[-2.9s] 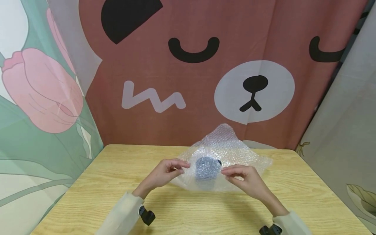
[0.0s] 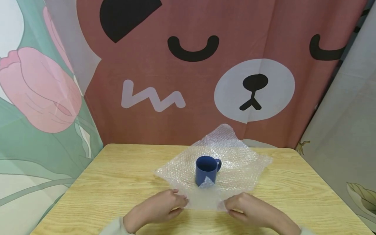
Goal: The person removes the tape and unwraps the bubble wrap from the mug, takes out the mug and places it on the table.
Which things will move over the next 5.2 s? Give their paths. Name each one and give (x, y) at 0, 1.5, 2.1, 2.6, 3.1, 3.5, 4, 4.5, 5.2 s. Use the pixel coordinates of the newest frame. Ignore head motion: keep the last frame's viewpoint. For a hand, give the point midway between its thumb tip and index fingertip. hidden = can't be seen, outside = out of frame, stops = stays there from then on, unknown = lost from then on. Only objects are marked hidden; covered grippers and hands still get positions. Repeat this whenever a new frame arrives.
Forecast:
left hand: (183, 212) (185, 230) (190, 208) (187, 188) (186, 191) (187, 198) (186, 203) stops
right hand: (231, 215) (222, 230) (223, 217) (222, 183) (228, 154) (224, 150) (218, 156) (216, 161) (219, 166)

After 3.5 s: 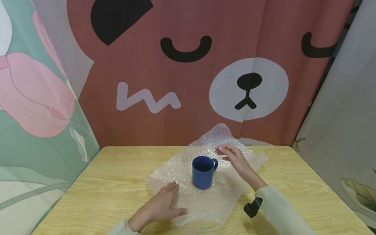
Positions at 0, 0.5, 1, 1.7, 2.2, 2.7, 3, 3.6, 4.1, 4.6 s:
clear bubble wrap sheet: (207, 175) (207, 175) (207, 175) (207, 176) (208, 177) (208, 178) (208, 178) (206, 179) (204, 180) (203, 181)
blue mug: (203, 172) (203, 172) (203, 172) (203, 173) (203, 173) (203, 174) (207, 167) (218, 159) (229, 157) (247, 152)
left hand: (184, 199) (184, 204) (183, 204) (182, 204) (182, 205) (182, 205) (183, 206) (178, 205) (173, 205) (169, 204)
right hand: (220, 149) (214, 155) (212, 160) (216, 165) (217, 166) (217, 166) (222, 161) (235, 155) (246, 152) (266, 147)

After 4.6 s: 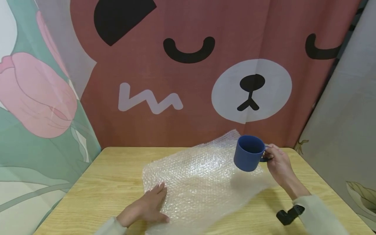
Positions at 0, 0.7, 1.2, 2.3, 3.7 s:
clear bubble wrap sheet: (204, 183) (209, 183) (212, 181) (212, 181) hidden
blue mug: (249, 153) (265, 145) (266, 146) (263, 150) hidden
right hand: (268, 149) (283, 144) (284, 144) (277, 145) unknown

